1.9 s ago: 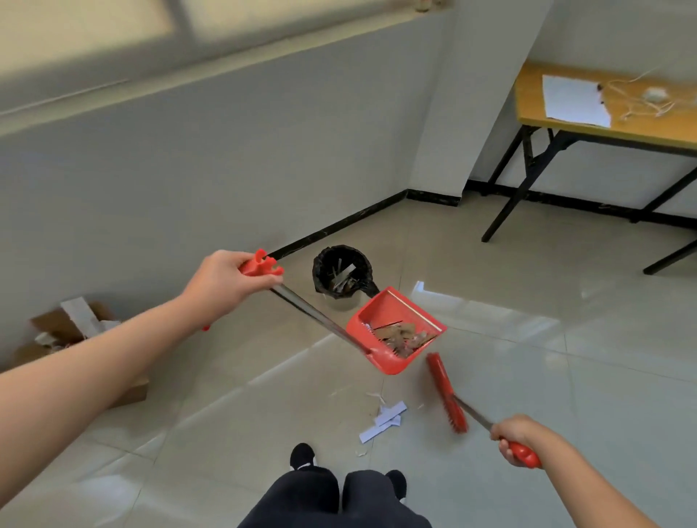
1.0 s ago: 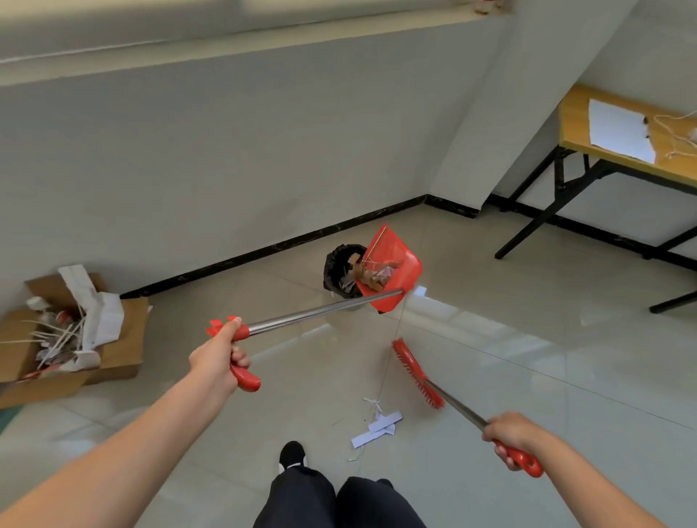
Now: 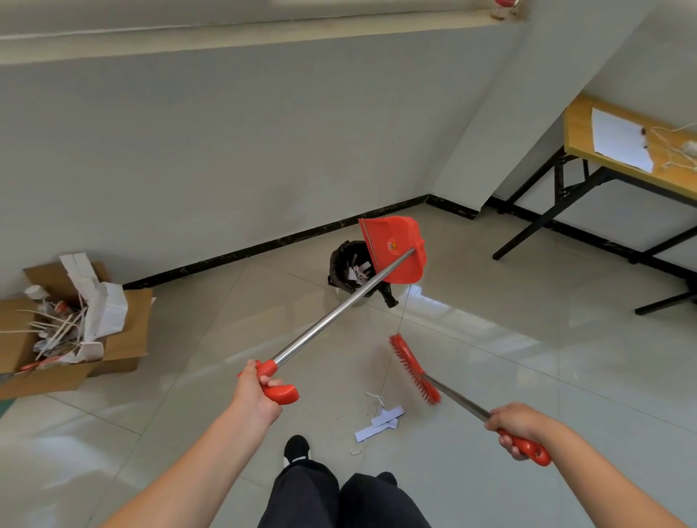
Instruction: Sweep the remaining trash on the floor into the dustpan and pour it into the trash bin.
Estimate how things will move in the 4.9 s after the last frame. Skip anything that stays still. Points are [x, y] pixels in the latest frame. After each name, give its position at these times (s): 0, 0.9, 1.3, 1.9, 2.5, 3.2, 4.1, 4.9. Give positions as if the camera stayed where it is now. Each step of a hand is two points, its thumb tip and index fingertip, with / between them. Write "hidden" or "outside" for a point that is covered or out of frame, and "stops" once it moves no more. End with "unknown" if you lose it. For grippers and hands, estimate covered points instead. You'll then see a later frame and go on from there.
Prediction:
red long-handled dustpan: [393, 251] [426, 406] [317, 407] [271, 358] [268, 373] [278, 373] [243, 363] [241, 365]
red broom with metal handle: [431, 381] [471, 476] [451, 503] [378, 372] [387, 422] [308, 409] [357, 494] [262, 390]
white paper strips: [380, 422] [380, 422] [380, 422] [380, 422] [380, 422] [319, 423] [271, 396] [275, 395]
left hand: [257, 358]/[260, 365] [263, 338]/[243, 344] [273, 389]/[267, 365] [242, 352]/[243, 340] [269, 359]/[260, 341] [277, 375]/[264, 359] [215, 345]/[229, 331] [227, 351]/[224, 338]
right hand: [495, 434]/[490, 431] outside outside [389, 464]/[385, 453] outside/[381, 527] [270, 494]/[270, 484] outside [257, 483]/[260, 472]

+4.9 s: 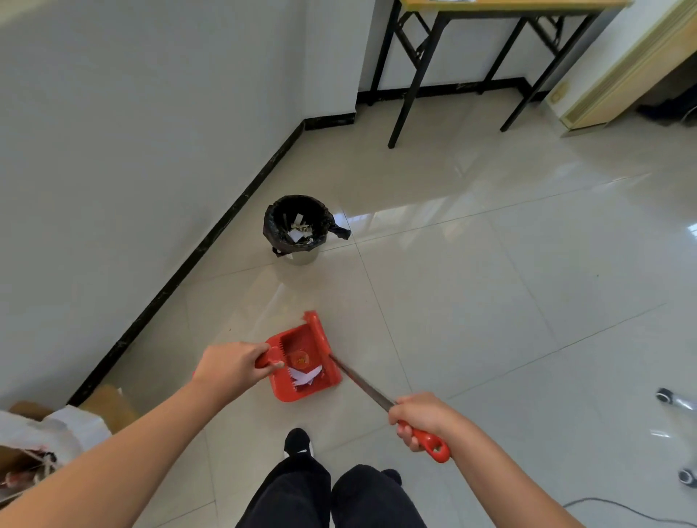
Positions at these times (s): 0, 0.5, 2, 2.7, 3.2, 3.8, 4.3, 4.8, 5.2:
red long-handled dustpan: [301, 363] [295, 333] [384, 248] [400, 152] [359, 163] [336, 181] [328, 155] [331, 170] [333, 130]
red broom with metal handle: [340, 365] [426, 299] [458, 264] [424, 228] [424, 226] [423, 258] [410, 257] [412, 254] [409, 265]
white paper strips: [305, 376] [306, 354] [366, 278] [357, 197] [320, 212] [306, 226] [293, 230] stops
left hand: [281, 361]/[264, 354] [268, 335]/[254, 336] [312, 227]/[291, 253] [271, 232]/[282, 252] [274, 312]/[284, 317] [299, 338]/[309, 339] [315, 358]/[327, 360] [250, 378]/[261, 383] [221, 387]/[238, 400]
right hand: [397, 426]/[392, 418] [454, 336]/[451, 336] [497, 303]/[498, 299] [483, 244]/[484, 239] [483, 236]/[477, 233] [483, 261]/[481, 258] [474, 259]/[469, 254] [468, 264]/[465, 263] [465, 278]/[464, 275]

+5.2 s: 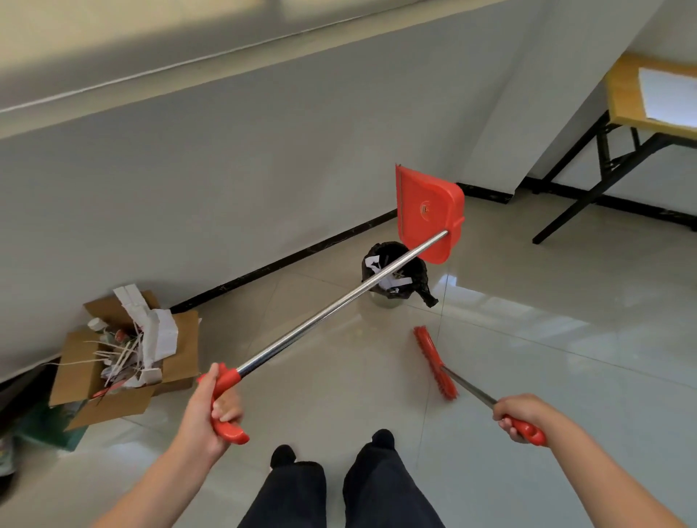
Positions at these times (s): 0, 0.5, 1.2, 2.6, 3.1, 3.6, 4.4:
red long-handled dustpan: [428, 216] [335, 311] [278, 354] [252, 364] [199, 388] [191, 376] [219, 384]
red broom with metal handle: [450, 372] [430, 384] [359, 374] [261, 388] [299, 338] [263, 326] [308, 364]
left hand: [221, 369]/[224, 388] [146, 276]/[148, 285] [278, 337]/[274, 325] [220, 360]/[216, 351] [163, 365]/[139, 378] [171, 375]/[164, 381] [203, 335]/[167, 349]
right hand: [504, 426]/[503, 422] [466, 448]/[466, 445] [348, 439]/[343, 435] [320, 462]/[317, 441] [330, 399]/[324, 396] [291, 389]/[288, 386] [390, 447]/[393, 443]

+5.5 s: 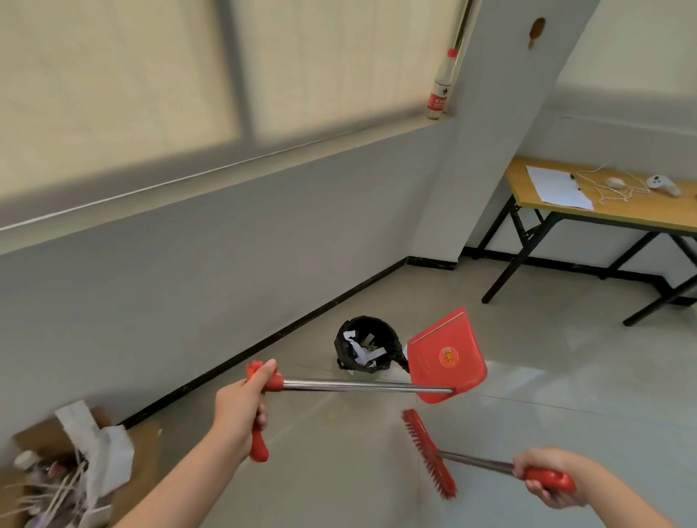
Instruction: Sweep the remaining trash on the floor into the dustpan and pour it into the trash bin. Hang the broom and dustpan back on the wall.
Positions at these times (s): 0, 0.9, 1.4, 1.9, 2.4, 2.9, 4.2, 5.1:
red long-handled dustpan: [446, 358] [365, 334] [368, 344] [463, 344] [446, 416] [488, 410] [527, 335] [640, 246]
red broom with metal handle: [446, 455] [406, 451] [410, 468] [472, 436] [546, 442] [549, 396] [586, 288] [638, 218]
left hand: [276, 364]/[278, 389] [262, 474]/[272, 480] [257, 376]/[268, 400] [353, 280]/[312, 303] [457, 347]/[418, 334] [499, 352]/[501, 332] [556, 298]/[588, 295] [640, 189]/[639, 179]
right hand: [523, 488]/[531, 490] [490, 487]/[495, 487] [497, 494]/[481, 485] [554, 396]/[550, 389] [550, 330]/[555, 340] [549, 297]/[552, 304] [605, 217]/[640, 232] [605, 201]/[598, 190]

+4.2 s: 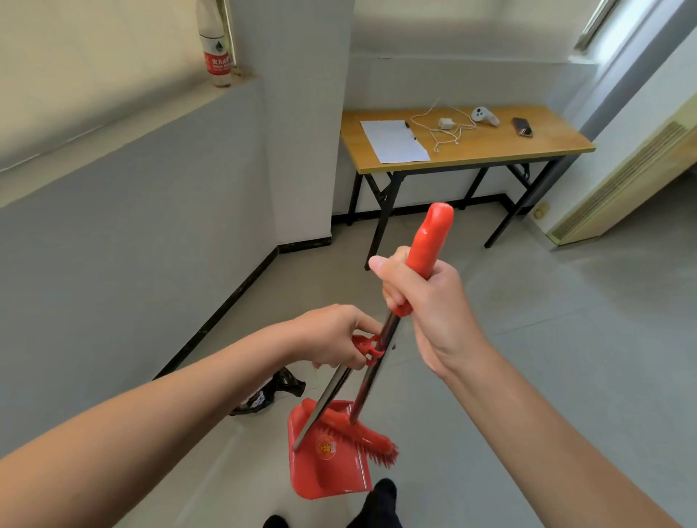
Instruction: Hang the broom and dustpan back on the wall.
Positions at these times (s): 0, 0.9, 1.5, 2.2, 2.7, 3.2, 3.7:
red long-handled dustpan: [327, 449] [447, 247] [332, 103] [328, 71] [309, 70] [311, 82] [313, 85]
red broom with metal handle: [359, 403] [440, 208] [346, 55] [326, 35] [311, 42] [312, 56] [312, 59]
left hand: [363, 360]/[392, 356] [433, 173]/[431, 159] [354, 53]/[334, 65] [337, 39]/[325, 45] outside/[316, 8] [308, 12]/[316, 30] [309, 16]/[314, 35]
right hand: [375, 262]/[412, 290] [402, 194]/[396, 177] [344, 83]/[337, 77] [327, 62]/[321, 50] [306, 68]/[304, 68] [306, 78]/[307, 76] [308, 77]/[308, 81]

